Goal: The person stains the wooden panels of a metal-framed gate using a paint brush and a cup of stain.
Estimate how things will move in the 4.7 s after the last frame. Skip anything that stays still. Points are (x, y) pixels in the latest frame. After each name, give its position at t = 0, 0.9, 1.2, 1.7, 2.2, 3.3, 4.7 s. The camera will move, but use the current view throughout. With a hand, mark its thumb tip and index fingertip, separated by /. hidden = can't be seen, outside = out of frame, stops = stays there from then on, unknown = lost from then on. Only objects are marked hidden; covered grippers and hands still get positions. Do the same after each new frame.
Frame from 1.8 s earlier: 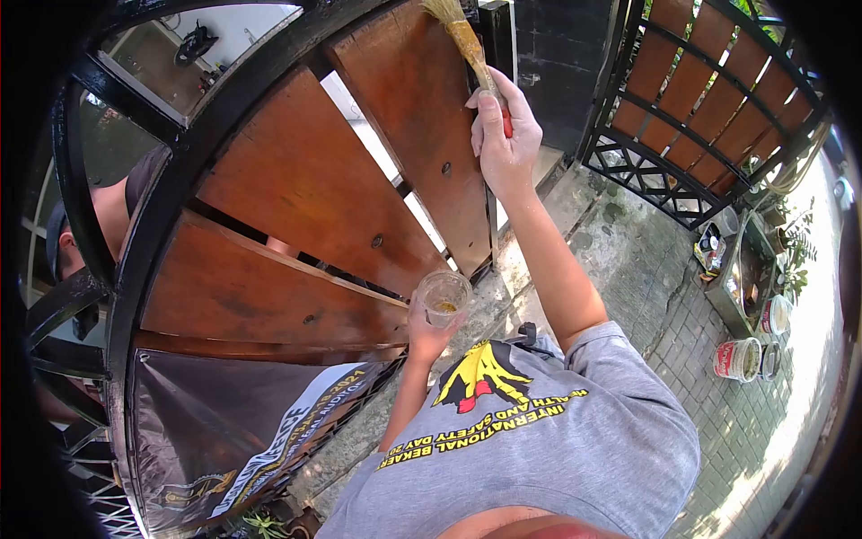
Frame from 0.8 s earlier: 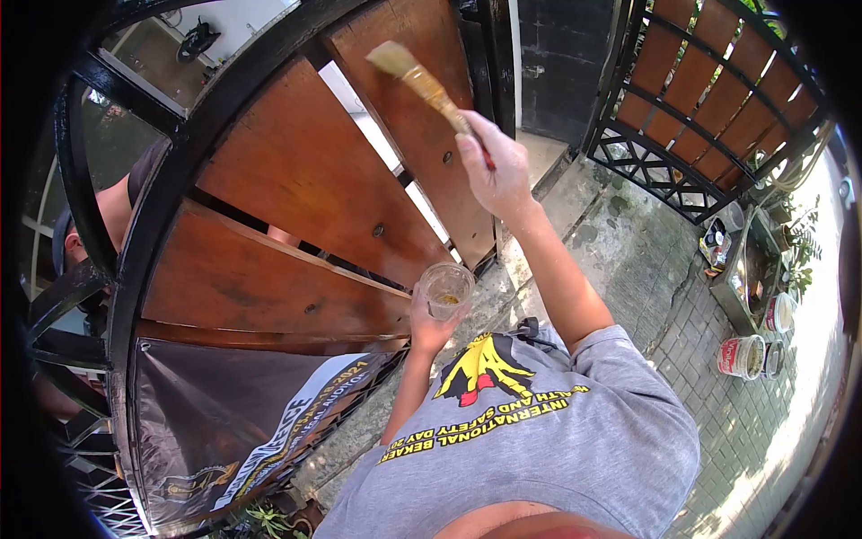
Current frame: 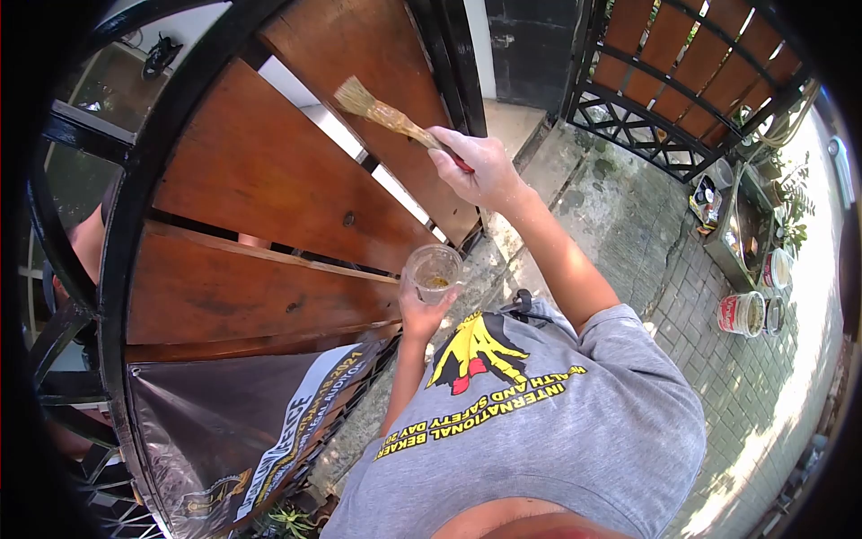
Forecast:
paint brush with red-tipped wooden handle: (399, 123) (411, 94) (392, 124) (366, 91) (450, 65) (464, 129) (462, 143)
clear plastic cup of stain: (435, 272) (421, 265) (427, 264) (438, 264) (440, 262) (440, 272) (454, 274)
left hand: (458, 287)/(430, 260) (447, 277)/(415, 253) (451, 278)/(421, 250) (463, 279)/(434, 250) (466, 278)/(436, 248) (463, 285)/(435, 259) (477, 290)/(449, 264)
right hand: (434, 155)/(428, 134) (440, 134)/(437, 105) (425, 161)/(420, 137) (394, 134)/(389, 99) (457, 101)/(460, 71) (487, 156)/(484, 139) (475, 147)/(487, 147)

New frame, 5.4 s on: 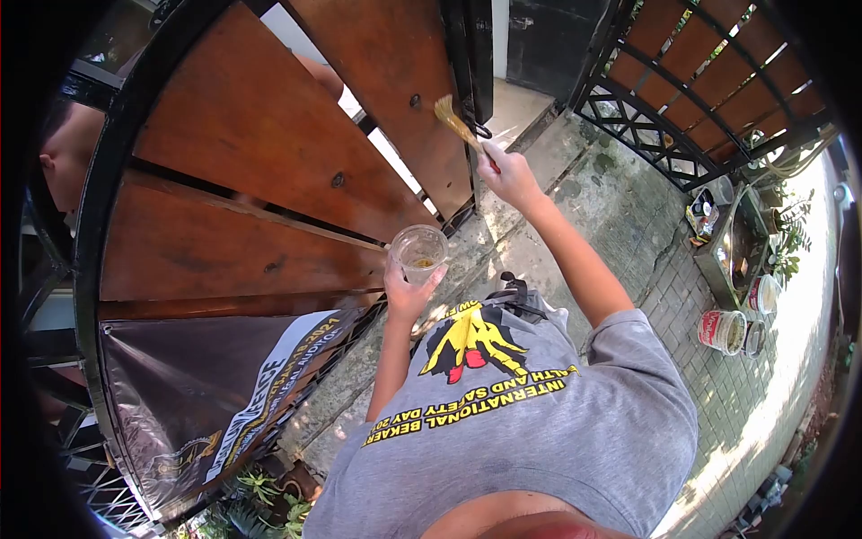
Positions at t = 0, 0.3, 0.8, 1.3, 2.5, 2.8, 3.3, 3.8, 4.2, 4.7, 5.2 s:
paint brush with red-tipped wooden handle: (465, 132) (464, 158) (431, 15) (441, 187) (463, 187) (448, 95) (457, 163) (439, 103) (467, 131) (449, 205) (449, 188)
clear plastic cup of stain: (419, 253) (428, 248) (415, 246) (414, 243) (427, 240) (428, 241) (420, 243) (426, 242) stops
right hand: (479, 160)/(481, 154) (477, 169)/(487, 170) (472, 54)/(471, 31) (455, 204)/(461, 199) (471, 196)/(480, 196) (474, 120)/(475, 110) (475, 176)/(479, 176) (464, 133)/(462, 126) (490, 151)/(492, 152) (464, 214)/(469, 216) (463, 207)/(466, 202)

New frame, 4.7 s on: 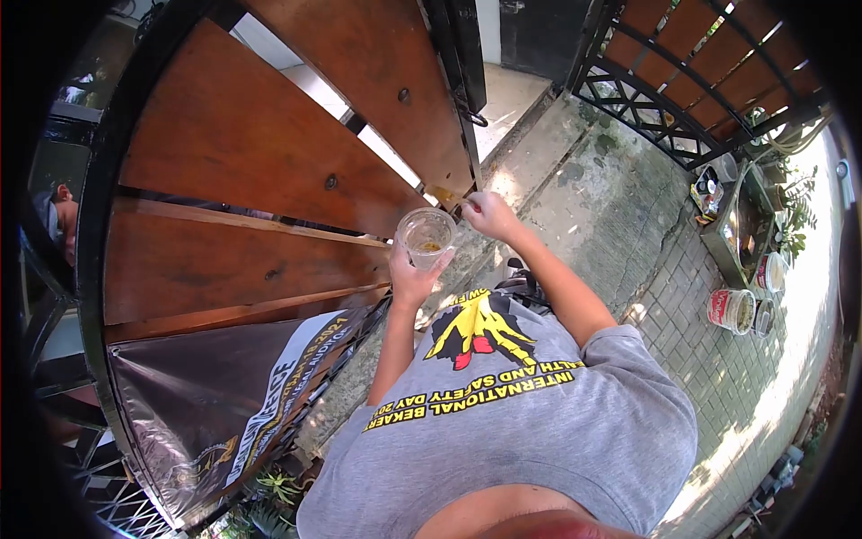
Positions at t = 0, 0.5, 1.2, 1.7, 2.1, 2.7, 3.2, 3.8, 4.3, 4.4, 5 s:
paint brush with red-tipped wooden handle: (448, 197) (447, 180) (444, 185) (439, 155) (449, 139) (461, 151) (472, 182) (457, 167) (459, 118) (457, 136) (476, 197)
clear plastic cup of stain: (427, 236) (431, 234) (414, 235) (416, 234) (410, 233) (407, 234) (417, 232) stops
left hand: (452, 251)/(423, 224) (455, 249)/(427, 224) (441, 249)/(413, 223) (442, 248)/(414, 222) (438, 246)/(409, 223) (434, 249)/(405, 226) (442, 248)/(415, 220) (447, 246)/(421, 220) (450, 248)/(422, 220) (451, 246)/(424, 218) (444, 249)/(418, 221)
right hand: (464, 205)/(469, 207) (463, 199)/(465, 193) (458, 199)/(465, 199) (463, 180)/(466, 174) (466, 162)/(473, 164) (472, 169)/(478, 171) (476, 189)/(484, 192) (467, 184)/(473, 186) (476, 144)/(475, 136) (468, 160)/(467, 156) (489, 209)/(489, 214)

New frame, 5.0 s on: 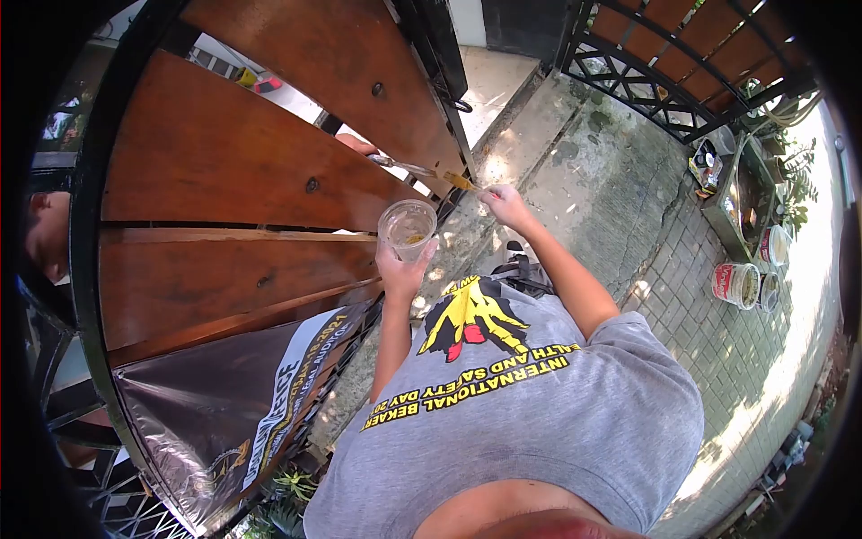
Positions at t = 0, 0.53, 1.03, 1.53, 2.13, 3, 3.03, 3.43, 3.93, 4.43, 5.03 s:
paint brush with red-tipped wooden handle: (466, 185) (482, 181) (442, 227) (441, 233) (454, 197) (482, 167) (480, 165) (455, 131) (464, 153) (463, 139) (451, 133)
clear plastic cup of stain: (407, 228) (409, 225) (416, 228) (422, 232) (406, 234) (391, 242) (391, 242) (387, 244) (387, 235) (389, 234) (396, 239)
left hand: (433, 241)/(405, 215) (437, 240)/(408, 216) (437, 244)/(408, 215) (438, 246)/(409, 217) (430, 252)/(394, 221) (417, 253)/(384, 231) (417, 252)/(384, 231) (415, 253)/(378, 233) (415, 247)/(381, 224) (419, 245)/(386, 225) (424, 250)/(392, 231)
right hand: (479, 196)/(480, 201) (492, 196)/(495, 202) (468, 232)/(475, 229) (458, 244)/(456, 230) (494, 175)/(499, 197) (497, 171)/(495, 182) (494, 167)/(491, 178) (470, 128)/(466, 144) (476, 150)/(474, 166) (483, 141)/(477, 159) (467, 133)/(467, 146)

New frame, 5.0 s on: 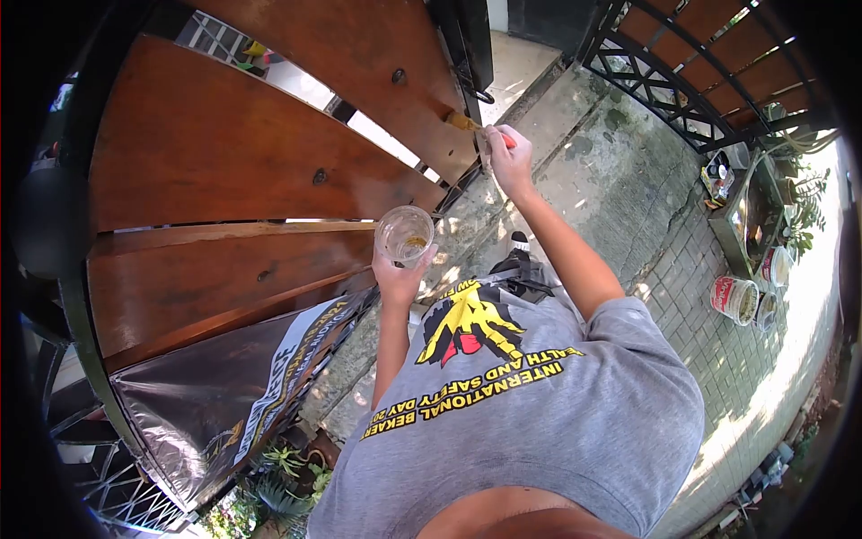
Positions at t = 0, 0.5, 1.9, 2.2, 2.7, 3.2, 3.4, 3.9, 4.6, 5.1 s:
paint brush with red-tipped wooden handle: (471, 125) (462, 157) (400, 233) (412, 225) (391, 246) (371, 255) (366, 255) (350, 290) (425, 216) (441, 220)
clear plastic cup of stain: (405, 234) (407, 233) (397, 238) (397, 240) (380, 262) (362, 273) (358, 274) (355, 290) (410, 231) (432, 215)
left hand: (433, 247)/(402, 225) (435, 247)/(401, 219) (429, 254)/(385, 218) (431, 258)/(388, 220) (412, 272)/(367, 245) (393, 282)/(346, 261) (386, 283)/(343, 261) (370, 304)/(334, 271) (434, 251)/(396, 211) (455, 240)/(425, 193)
right hand: (489, 128)/(487, 140) (475, 156)/(480, 166) (396, 223)/(430, 221) (387, 152)/(403, 149) unknown

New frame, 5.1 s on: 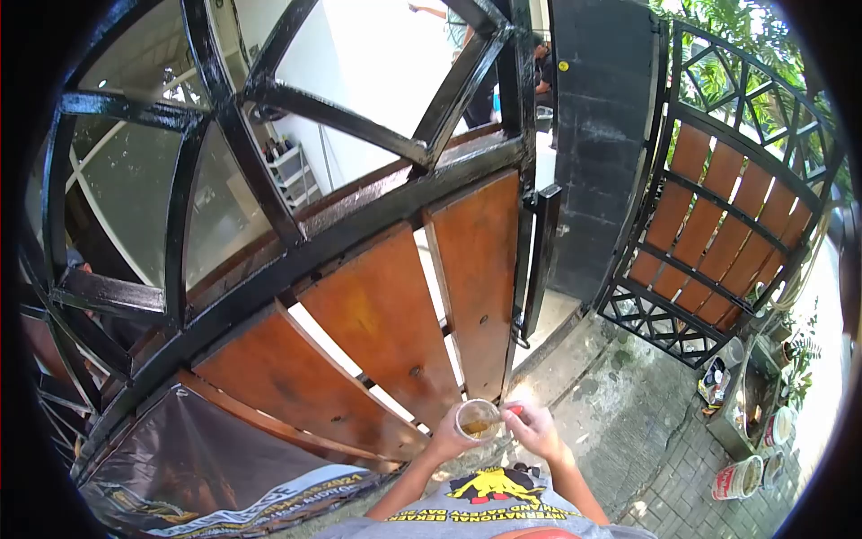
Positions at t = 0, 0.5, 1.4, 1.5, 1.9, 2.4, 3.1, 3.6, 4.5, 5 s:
paint brush with red-tipped wooden handle: (490, 420) (491, 414) (487, 427) (494, 425) (492, 431) (492, 429) (528, 390) (510, 374) (527, 391) (510, 373)
clear plastic cup of stain: (477, 420) (478, 419) (471, 417) (472, 414) (468, 422) (471, 431) (451, 427) (422, 432) (433, 429) (439, 432)
left hand: (491, 440)/(475, 404) (488, 438)/(472, 405) (481, 434)/(462, 402) (483, 431)/(463, 403) (477, 443)/(461, 414) (487, 443)/(465, 415) (469, 441)/(446, 416) (442, 445)/(417, 421) (451, 443)/(427, 418) (456, 447)/(431, 420)
right hand: (504, 414)/(501, 411) (510, 409)/(504, 405) (503, 445)/(501, 435) (506, 442)/(506, 431) (506, 445)/(508, 431) (520, 417)/(508, 420) (536, 394)/(535, 394) (521, 377)/(514, 378) (536, 396)/(529, 398) (528, 384)/(519, 386)

